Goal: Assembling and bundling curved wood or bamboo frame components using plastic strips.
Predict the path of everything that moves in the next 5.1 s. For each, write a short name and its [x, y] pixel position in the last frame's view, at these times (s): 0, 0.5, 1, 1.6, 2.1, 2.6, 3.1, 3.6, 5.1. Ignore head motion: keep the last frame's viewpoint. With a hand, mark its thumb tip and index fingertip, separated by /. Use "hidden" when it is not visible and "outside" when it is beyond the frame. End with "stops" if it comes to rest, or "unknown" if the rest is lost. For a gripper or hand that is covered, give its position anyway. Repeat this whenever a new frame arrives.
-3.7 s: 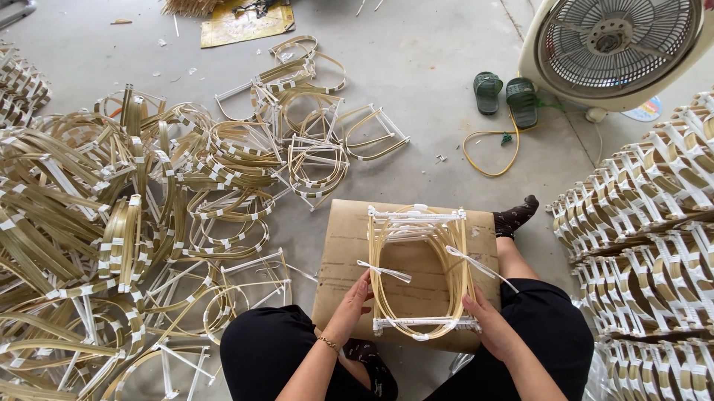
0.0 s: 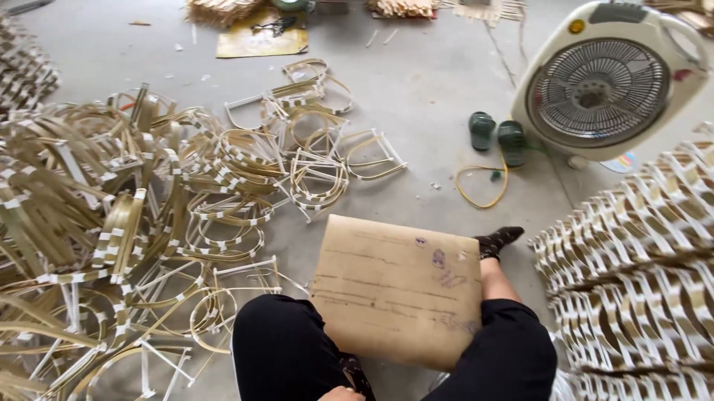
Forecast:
U-shaped bamboo frame with white crossbar: hidden hidden [133, 200] [133, 200] [164, 217] [269, 291] [254, 218] [336, 237] [427, 270]
left hand: [369, 389]/[370, 382] [371, 353]/[369, 350] [249, 289]/[245, 292] [176, 218]/[143, 219] [179, 230]/[155, 235] [286, 323]/[287, 319] [258, 240]/[259, 250] [355, 257]/[334, 263] [374, 291]/[371, 274]

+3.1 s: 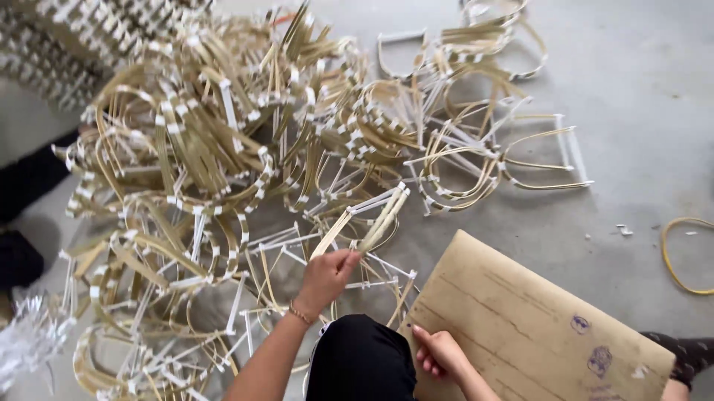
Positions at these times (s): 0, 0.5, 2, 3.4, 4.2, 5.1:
U-shaped bamboo frame with white crossbar: [363, 228] [455, 333] [552, 383] [514, 356] stops
U-shaped bamboo frame with white crossbar: hidden hidden hidden [367, 276] [474, 328] outside
left hand: [360, 255]/[358, 263] [472, 374]/[439, 360] [472, 382]/[475, 356] [357, 259]/[329, 240] [420, 272]/[414, 269] [473, 352]/[468, 357]
right hand: [417, 328]/[422, 358] outside/[556, 369] outside [559, 400]/[576, 389] [559, 378]/[551, 351] outside

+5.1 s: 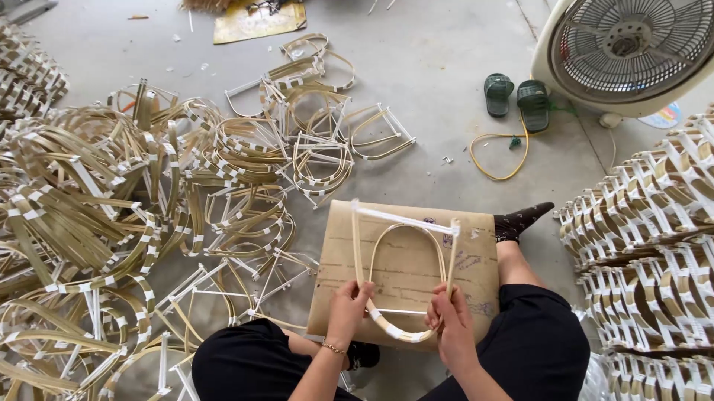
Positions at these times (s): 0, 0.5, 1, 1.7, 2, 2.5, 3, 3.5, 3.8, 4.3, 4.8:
U-shaped bamboo frame with white crossbar: hidden hidden hidden [282, 287] [285, 285] [265, 227] [393, 267] [407, 267] [409, 265] [399, 271] [399, 271]
left hand: [370, 283]/[372, 290] [376, 297]/[374, 306] [379, 277]/[367, 262] [326, 266]/[309, 257] [284, 291]/[256, 279] [270, 257]/[268, 252] [363, 298]/[345, 268] [371, 281]/[358, 262] [373, 275]/[364, 256] [337, 256]/[320, 239] [277, 244]/[258, 223]
right hand: [442, 295]/[435, 294] [460, 286]/[456, 276] [443, 288]/[456, 265] [474, 287]/[480, 274] [467, 292]/[469, 281] [453, 287]/[444, 281] [433, 297]/[432, 279] [443, 299]/[450, 275] [446, 292]/[454, 273] [478, 288]/[484, 271] [504, 303]/[506, 295]

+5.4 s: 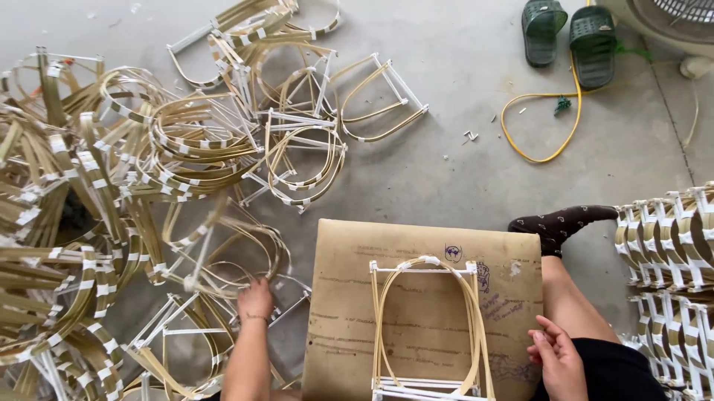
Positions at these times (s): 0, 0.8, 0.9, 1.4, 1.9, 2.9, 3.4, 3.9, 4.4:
U-shaped bamboo frame with white crossbar: [223, 251] outside outside outside outside outside [445, 327] [446, 322] [447, 319]
U-shaped bamboo frame with white crossbar: hidden hidden hidden hidden hidden [242, 281] [242, 281] [242, 281] [250, 255]
left hand: [264, 289]/[263, 284] outside outside outside/[397, 394] outside [390, 393]/[373, 351] [389, 318]/[376, 287] [399, 324]/[377, 291] [285, 283]/[272, 267]
right hand: [538, 334]/[538, 318] [514, 377]/[464, 375] outside outside outside outside/[508, 376] [490, 337]/[502, 305] [490, 337]/[504, 306] [541, 342]/[554, 312]

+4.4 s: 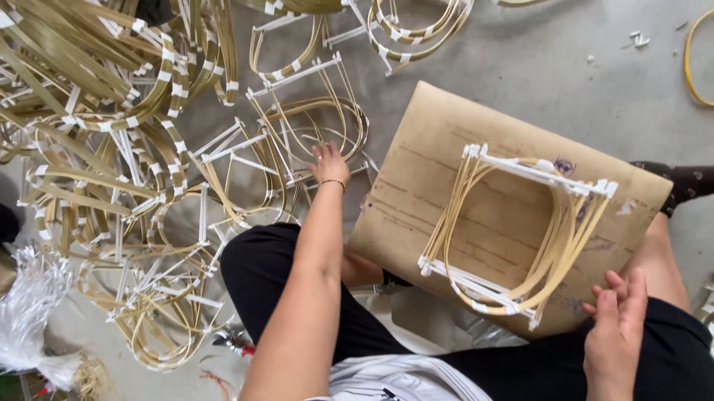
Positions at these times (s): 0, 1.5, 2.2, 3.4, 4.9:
U-shaped bamboo frame with white crossbar: [312, 120] [541, 285] [521, 241] stops
U-shaped bamboo frame with white crossbar: hidden hidden [322, 154] [365, 180] [537, 244]
left hand: [338, 161]/[329, 141] [468, 257]/[431, 190] [459, 217]/[454, 186] [379, 312]/[389, 312] [470, 229]/[462, 190]
right hand: [608, 293]/[636, 271] [595, 335]/[620, 302] [558, 284]/[580, 260] [650, 325]/[581, 293] [569, 322]/[597, 289]

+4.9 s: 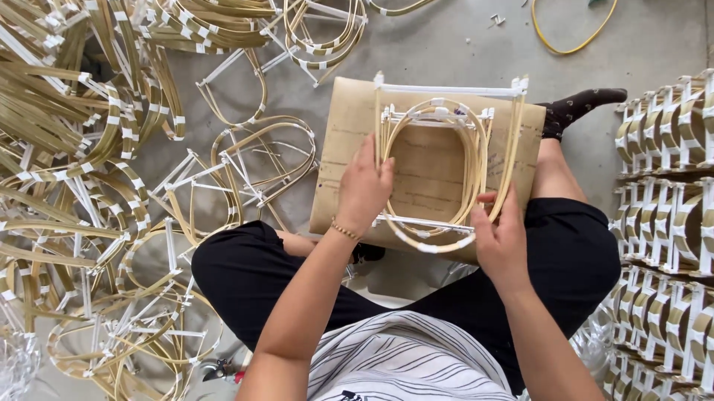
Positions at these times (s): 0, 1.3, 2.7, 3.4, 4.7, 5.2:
U-shaped bamboo frame with white crossbar: [446, 164] [446, 179] hidden hidden hidden hidden
U-shaped bamboo frame with white crossbar: [266, 162] [263, 165] [431, 188] [440, 173] stops
U-shaped bamboo frame with white crossbar: hidden hidden [260, 156] [260, 156] [384, 218] [422, 204]
left hand: [388, 160]/[373, 131] [290, 188]/[283, 188] [374, 193]/[366, 151] [369, 162]/[362, 145] [369, 303]/[336, 293] [359, 200]/[344, 167]
right hand: [476, 208]/[492, 180] [522, 212]/[542, 190] [480, 214]/[483, 192] [504, 202]/[514, 177] [471, 162]/[427, 162] [512, 205]/[505, 167]

